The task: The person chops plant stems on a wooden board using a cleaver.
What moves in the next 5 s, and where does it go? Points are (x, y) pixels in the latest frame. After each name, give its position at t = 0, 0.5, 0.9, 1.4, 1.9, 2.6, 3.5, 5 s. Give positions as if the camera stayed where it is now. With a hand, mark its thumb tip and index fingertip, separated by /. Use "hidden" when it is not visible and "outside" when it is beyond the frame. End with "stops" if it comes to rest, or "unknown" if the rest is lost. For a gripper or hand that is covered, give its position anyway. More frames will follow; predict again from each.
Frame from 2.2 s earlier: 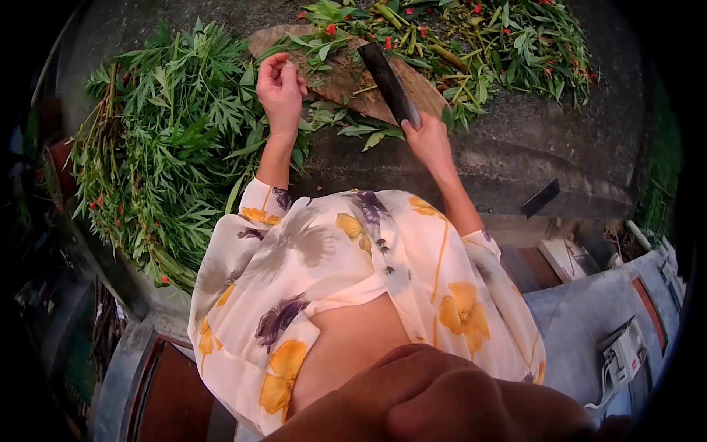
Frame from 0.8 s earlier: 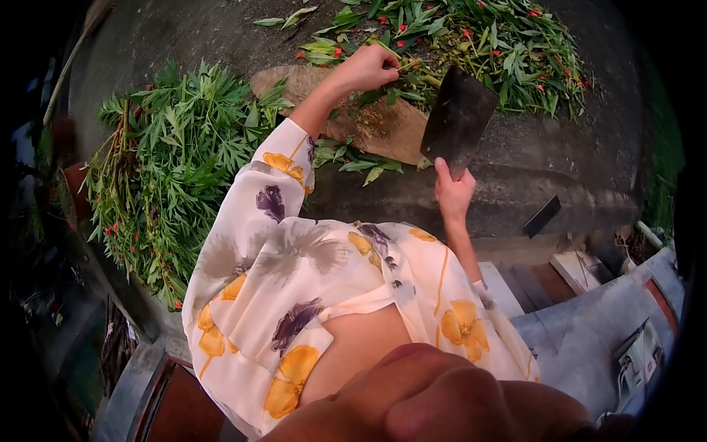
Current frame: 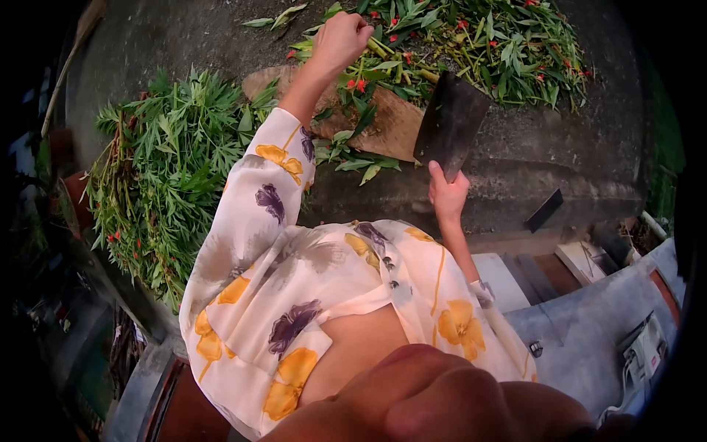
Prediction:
dark metal cleaver: (451, 123) (433, 114) (397, 114) (390, 119) (389, 120) (387, 117) (384, 115) (377, 117)
short green stem piece: hidden (363, 81) (381, 130) (382, 137) (383, 137) (381, 129) (378, 124) (371, 123)
left hand: (373, 28)/(363, 20) (359, 85)/(359, 78) (374, 132)/(374, 124) (377, 135)/(378, 128) (377, 135)/(378, 128) (376, 130)/(376, 123) (375, 128)/(374, 120) (371, 123)/(368, 118)
right hand: (432, 158)/(435, 171) (420, 157)/(424, 169) (405, 159)/(413, 163) (402, 162)/(413, 168) (402, 162)/(413, 166) (399, 160)/(409, 165) (398, 153)/(406, 158) (394, 155)/(402, 158)

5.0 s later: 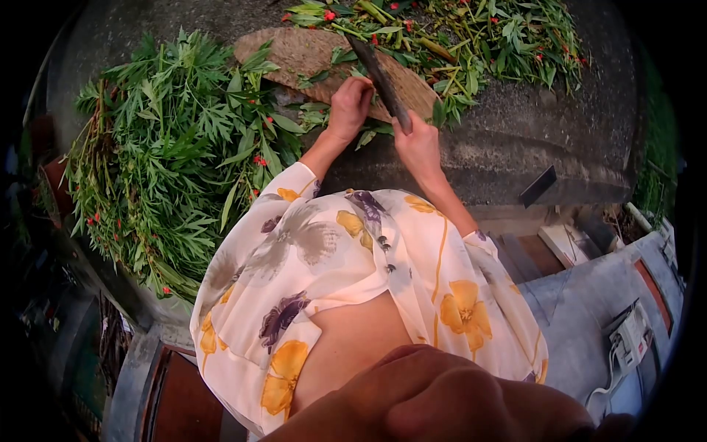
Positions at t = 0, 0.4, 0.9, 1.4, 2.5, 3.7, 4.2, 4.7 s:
dark metal cleaver: (378, 78) (377, 78) (375, 78) (376, 77) (494, 81) (416, 70) (391, 68) (389, 69)
short green stem piece: hidden hidden hidden hidden hidden (368, 69) (375, 81) (374, 82)
left hand: (370, 86)/(367, 80) (362, 87)/(363, 81) (369, 88)/(366, 80) (335, 79)/(331, 77) (374, 17)/(371, 14) (364, 74)/(362, 66) (370, 84)/(369, 77) (369, 84)/(369, 76)
right hand: (395, 117)/(403, 122) (395, 116)/(402, 120) (393, 116)/(399, 119) (393, 113)/(399, 115) (462, 115)/(463, 126) (410, 113)/(417, 123) (402, 112)/(411, 119) (401, 113)/(410, 119)

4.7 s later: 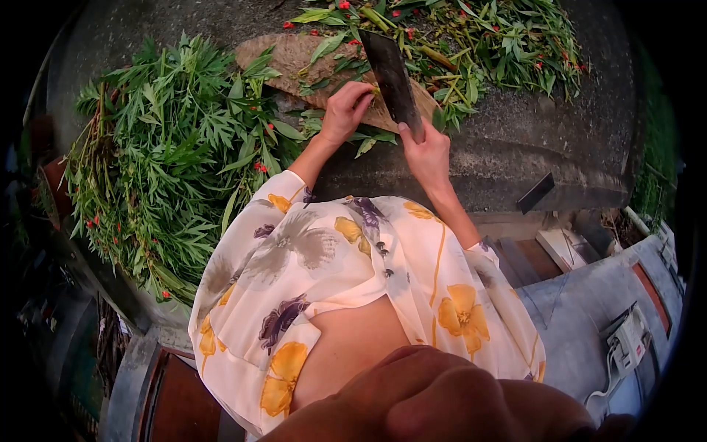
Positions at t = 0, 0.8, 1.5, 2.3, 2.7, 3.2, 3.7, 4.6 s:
dark metal cleaver: (390, 78) (386, 83) (384, 86) (379, 86) (376, 87) (373, 86) (376, 86) (528, 114)
left hand: (370, 92)/(370, 84) (373, 91)/(372, 83) (373, 93)/(371, 86) (371, 94)/(371, 85) (360, 94)/(357, 87) (343, 87)/(342, 83) (323, 76)/(320, 70) (415, 17)/(396, 11)
right hand: (401, 122)/(411, 128) (400, 127)/(408, 132) (397, 126)/(405, 130) (396, 124)/(403, 128) (394, 123)/(400, 124) (390, 124)/(397, 128) (392, 124)/(398, 128) (489, 132)/(486, 147)

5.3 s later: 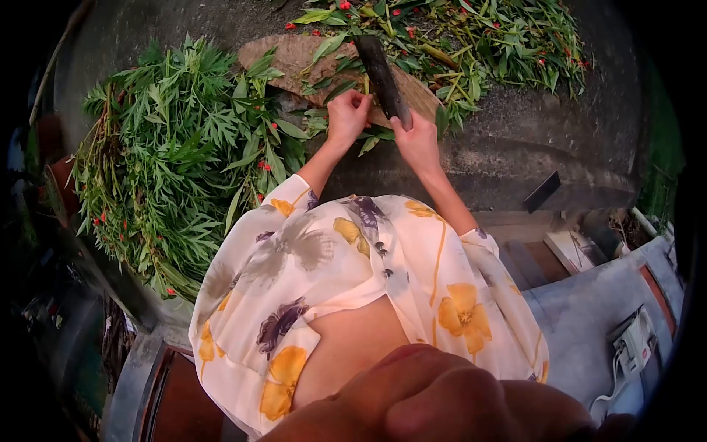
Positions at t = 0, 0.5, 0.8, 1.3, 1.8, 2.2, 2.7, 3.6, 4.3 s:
dark metal cleaver: (380, 76) (372, 74) (365, 71) (373, 69) (373, 75) (392, 67) (378, 74) (373, 78) (371, 82)
thick yellow-green stem piece: (367, 85) (363, 85) (361, 86) (357, 96) (365, 93) (374, 88) (374, 94) stops
left hand: (369, 92)/(366, 101) (368, 94)/(366, 101) (367, 95)/(365, 103) (355, 109)/(357, 108) (366, 89)/(365, 84) (372, 91)/(369, 83) (373, 95)/(370, 87) stops

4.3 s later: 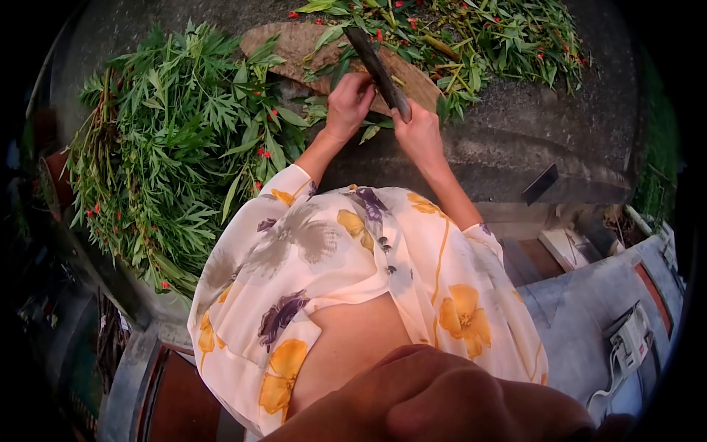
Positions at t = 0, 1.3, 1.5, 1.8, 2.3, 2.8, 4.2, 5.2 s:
dark metal cleaver: (374, 69) (434, 66) (453, 71) (479, 79) (459, 78) (423, 73) (381, 81) (395, 77)
thick yellow-green stem piece: (373, 81) (393, 80) (393, 79) (392, 75) (385, 74) (374, 65) hidden (384, 81)
left hand: (371, 83)/(369, 75) (387, 84)/(388, 72) (382, 78)/(384, 69) (429, 34)/(417, 39) (392, 63)/(366, 78) (375, 65)/(371, 68) (377, 90)/(384, 74) (384, 87)/(381, 81)
right hand: (396, 107)/(401, 110) (432, 106)/(439, 113) (447, 110)/(451, 120) (457, 111)/(455, 122) (443, 114)/(443, 126) (422, 112)/(426, 116) (408, 124)/(415, 117) (415, 112)/(421, 111)

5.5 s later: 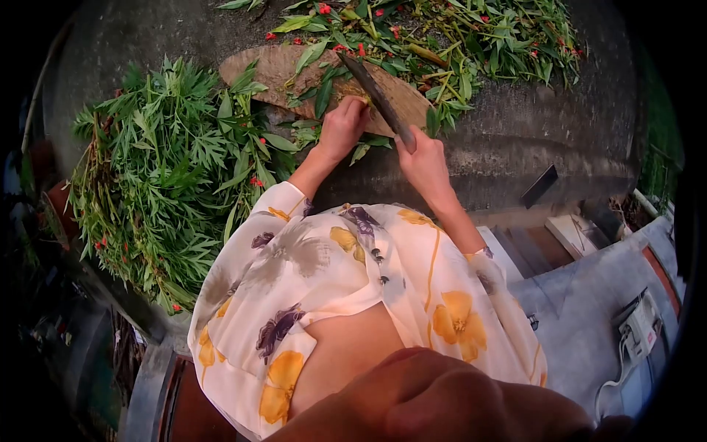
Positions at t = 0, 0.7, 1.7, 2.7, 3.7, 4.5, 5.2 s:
dark metal cleaver: (374, 95) (367, 89) (368, 87) (385, 94) (380, 81) (376, 91) (378, 89)
thick yellow-green stem piece: (366, 101) (363, 98) (362, 98) (353, 86) (369, 94) stops
left hand: (367, 105)/(364, 100) (364, 102)/(360, 99) (364, 102)/(360, 99) (361, 87)/(360, 85) (369, 96)/(363, 90) (362, 100)/(359, 94) (367, 102)/(363, 90)
right hand: (399, 134)/(406, 134) (395, 129)/(400, 128) (396, 126)/(398, 119) (404, 133)/(410, 133) (397, 125)/(408, 128) (395, 130)/(405, 136) (390, 132)/(400, 138)

